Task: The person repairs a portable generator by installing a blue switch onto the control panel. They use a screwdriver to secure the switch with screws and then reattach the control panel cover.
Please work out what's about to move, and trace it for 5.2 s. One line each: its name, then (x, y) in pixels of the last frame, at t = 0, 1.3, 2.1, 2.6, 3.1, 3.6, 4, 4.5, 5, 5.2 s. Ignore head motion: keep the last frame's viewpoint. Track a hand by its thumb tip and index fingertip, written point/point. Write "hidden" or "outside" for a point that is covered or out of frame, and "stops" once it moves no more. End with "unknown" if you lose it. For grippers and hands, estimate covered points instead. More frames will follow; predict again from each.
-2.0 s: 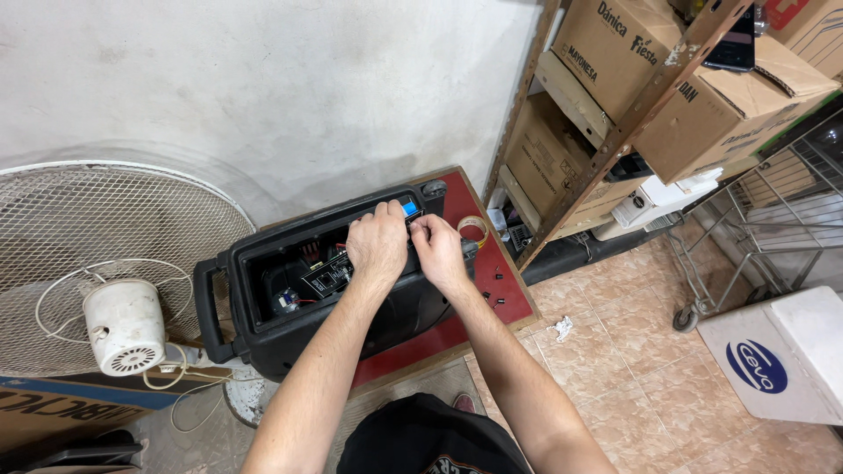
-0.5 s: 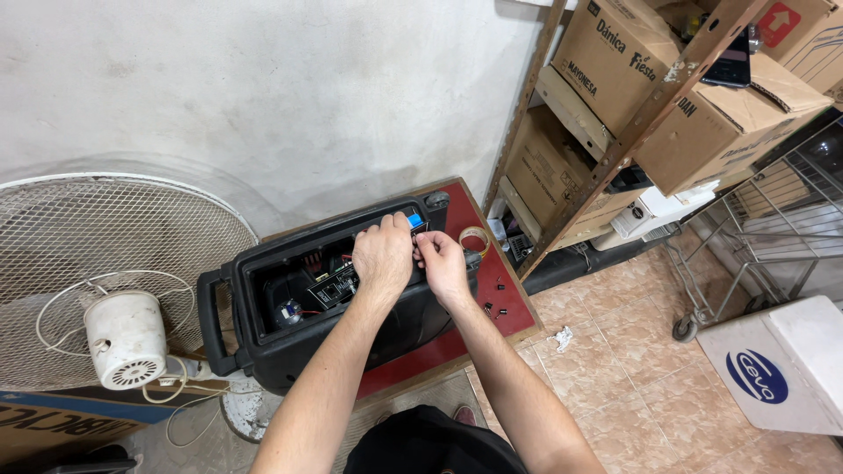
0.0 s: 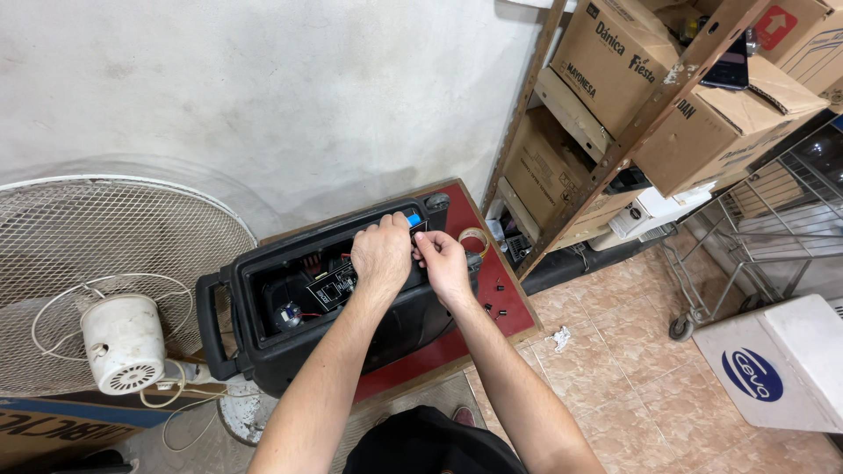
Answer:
left hand: (399, 235)/(398, 224) (405, 245)/(394, 225) (407, 245)/(397, 226) (405, 241)/(399, 225) (406, 246)/(398, 229) (406, 242)/(399, 229) (409, 243)/(399, 229) stops
right hand: (419, 233)/(413, 238) (415, 244)/(416, 238) (415, 241)/(417, 245) (417, 237)/(418, 245) (417, 240)/(415, 246) (414, 241)/(420, 247) (414, 241)/(420, 247) (425, 207)/(420, 216) (434, 205)/(417, 208) (442, 223)/(437, 220)

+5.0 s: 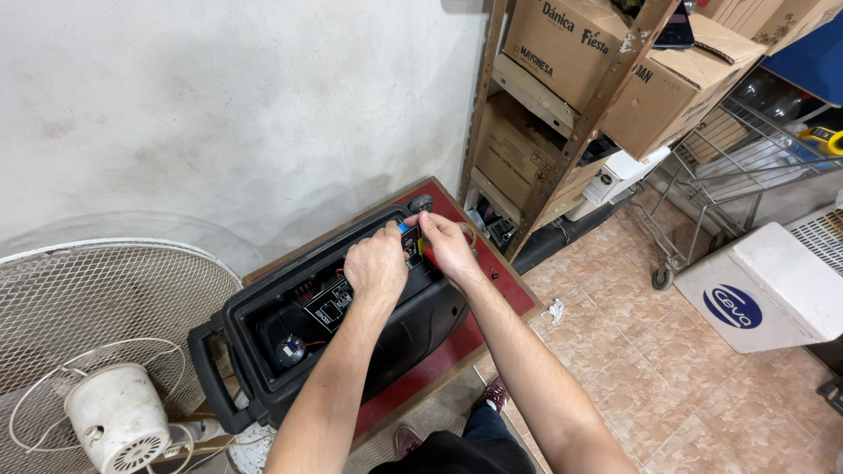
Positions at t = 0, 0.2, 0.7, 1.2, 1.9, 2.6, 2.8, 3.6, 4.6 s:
left hand: (406, 258)/(389, 226) (405, 255)/(389, 225) (406, 258)/(389, 227) (407, 257)/(391, 227) (398, 249)/(392, 235) (397, 247)/(392, 237) stops
right hand: (422, 208)/(405, 215) (432, 225)/(426, 222) (428, 273)/(425, 270) (426, 272)/(424, 272) (409, 246)/(410, 239) (406, 245)/(411, 244) (409, 244)/(411, 247) stops

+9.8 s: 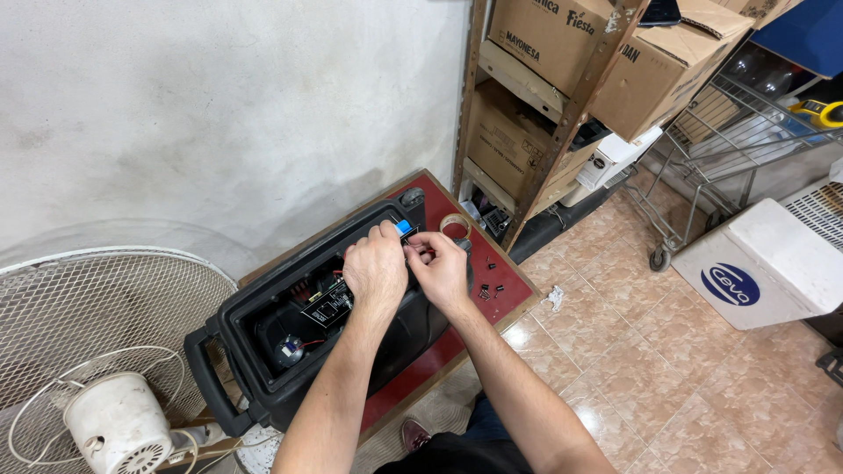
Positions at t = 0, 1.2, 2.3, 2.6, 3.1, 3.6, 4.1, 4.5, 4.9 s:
red and blue handled screwdriver: hidden (424, 249) (464, 240) (459, 262) (456, 265) (451, 266) (455, 271) (454, 276) (452, 280)
left hand: (390, 241)/(388, 239) (401, 255)/(381, 236) (395, 253)/(377, 235) (397, 252)/(379, 234) (401, 253)/(380, 225) (399, 250)/(380, 226) (402, 251)/(383, 222) (403, 252)/(387, 233) (396, 253)/(393, 231)
right hand: (406, 248)/(410, 241) (420, 267)/(425, 241) (460, 249)/(461, 235) (459, 272)/(453, 251) (461, 274)/(453, 256) (453, 267)/(451, 267) (454, 278)/(458, 264) (455, 287)/(457, 271) (451, 290)/(455, 274)

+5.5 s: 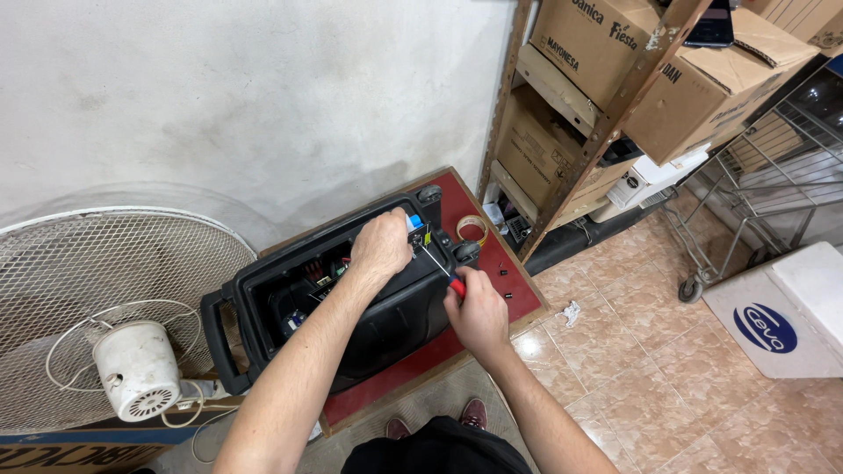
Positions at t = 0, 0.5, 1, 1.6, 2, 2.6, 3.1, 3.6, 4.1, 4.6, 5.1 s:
red and blue handled screwdriver: (454, 283) (439, 222) (422, 209) (418, 201) (416, 205) (426, 209) (444, 231) (448, 226) (459, 275) (453, 272) (449, 272)
right hand: (450, 292)/(456, 275) (430, 226)/(425, 226) (409, 217)/(406, 216) (409, 208)/(402, 211) (407, 213)/(402, 217) (418, 212)/(409, 214) (427, 238)/(433, 223) (439, 230)/(448, 218) (453, 282)/(457, 263) (450, 280)/(451, 262) (448, 280)/(448, 264)

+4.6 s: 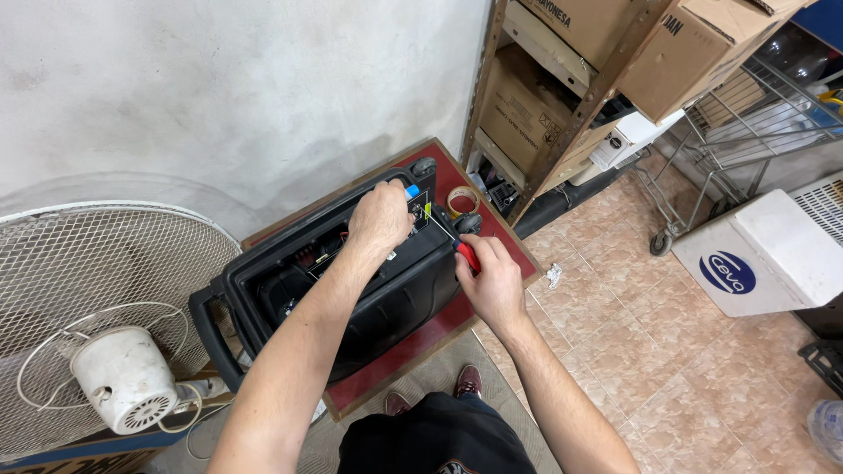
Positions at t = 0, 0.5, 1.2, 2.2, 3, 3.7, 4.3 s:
right hand: (459, 256)/(459, 237) (457, 256)/(456, 239) (454, 245)/(468, 246) (457, 249)/(467, 241) (465, 250)/(472, 240) (455, 258)/(459, 252) (462, 245)/(459, 264)

